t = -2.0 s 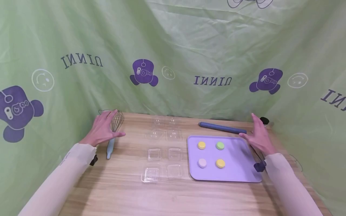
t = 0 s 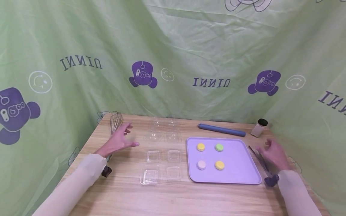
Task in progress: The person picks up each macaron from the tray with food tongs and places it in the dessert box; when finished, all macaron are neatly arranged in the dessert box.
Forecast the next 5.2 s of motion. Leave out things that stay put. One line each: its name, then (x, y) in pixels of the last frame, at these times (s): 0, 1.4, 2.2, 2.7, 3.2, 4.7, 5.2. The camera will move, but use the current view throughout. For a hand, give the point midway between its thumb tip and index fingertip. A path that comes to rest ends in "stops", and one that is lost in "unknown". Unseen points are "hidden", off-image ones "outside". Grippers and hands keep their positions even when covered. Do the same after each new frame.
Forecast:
metal food tongs: (261, 160) (261, 160) hidden hidden hidden (252, 138) (234, 135)
left hand: (135, 134) (149, 154) stops
right hand: (264, 144) (263, 153) unknown

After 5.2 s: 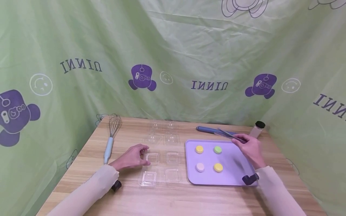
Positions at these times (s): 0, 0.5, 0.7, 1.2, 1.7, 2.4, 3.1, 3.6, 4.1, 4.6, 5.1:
metal food tongs: (232, 136) (217, 145) (214, 147) (211, 149) (211, 149) (212, 149) (207, 135) (191, 137) (173, 140) (164, 143) (161, 150)
yellow macaron: (200, 149) (200, 149) (200, 149) (200, 149) (199, 149) (200, 148) (194, 130) (176, 133) (160, 138) (152, 143) (150, 151)
right hand: (234, 139) (221, 147) (218, 150) (215, 151) (215, 152) (215, 151) (210, 138) (193, 139) (176, 141) (167, 145) (164, 151)

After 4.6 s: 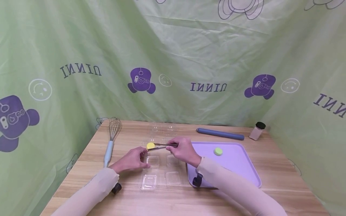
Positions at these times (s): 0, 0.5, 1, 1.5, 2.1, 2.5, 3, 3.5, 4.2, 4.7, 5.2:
metal food tongs: (163, 146) (161, 152) (161, 156) (161, 156) (162, 155) (169, 149) (190, 137) (207, 132) (227, 137) (229, 146) (228, 149)
yellow macaron: (151, 146) (150, 153) (150, 159) (151, 159) (151, 161) (151, 161) (151, 161) (151, 161) hidden hidden hidden
left hand: (149, 163) (149, 161) (149, 160) (149, 160) (149, 160) (148, 154) (160, 151) (166, 153) (169, 157) stops
right hand: (166, 148) (164, 153) (164, 158) (163, 158) (165, 156) (171, 150) (192, 139) (208, 134) (230, 140) (233, 149) (232, 152)

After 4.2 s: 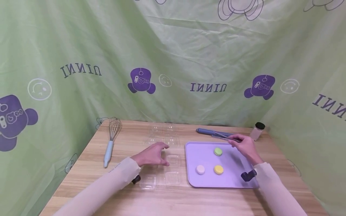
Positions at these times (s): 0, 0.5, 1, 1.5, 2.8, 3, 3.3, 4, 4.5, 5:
metal food tongs: (227, 137) (229, 147) (227, 149) (229, 152) (228, 150) (227, 147) (227, 136) (207, 131) (190, 142) (185, 152)
green macaron: (218, 151) (218, 151) (218, 151) (218, 151) (216, 149) (216, 145) (214, 132) (194, 127) (176, 142) (174, 154)
right hand: (230, 140) (233, 149) (232, 152) (233, 155) (231, 152) (231, 149) (230, 139) (210, 132) (192, 143) (187, 153)

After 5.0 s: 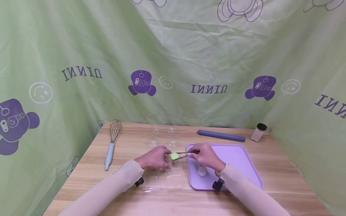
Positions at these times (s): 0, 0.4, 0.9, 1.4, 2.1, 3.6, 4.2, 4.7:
metal food tongs: (186, 154) (184, 157) (184, 157) (184, 158) (185, 157) (206, 150) (213, 155) (217, 160)
left hand: (171, 162) (171, 162) (171, 163) (171, 163) (171, 162) (158, 164) (148, 178) (150, 182)
right hand: (189, 155) (187, 158) (186, 159) (187, 160) (188, 158) (209, 152) (216, 157) (221, 162)

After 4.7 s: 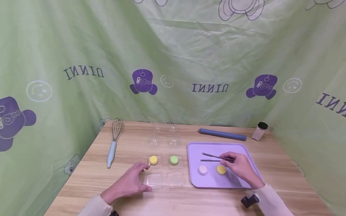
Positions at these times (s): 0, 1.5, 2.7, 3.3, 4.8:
metal food tongs: (218, 158) (217, 171) (218, 168) (221, 152) (183, 155)
pale pink macaron: (203, 170) (203, 170) (204, 166) (208, 146) (166, 153)
right hand: (221, 161) (220, 173) (220, 170) (225, 154) (185, 156)

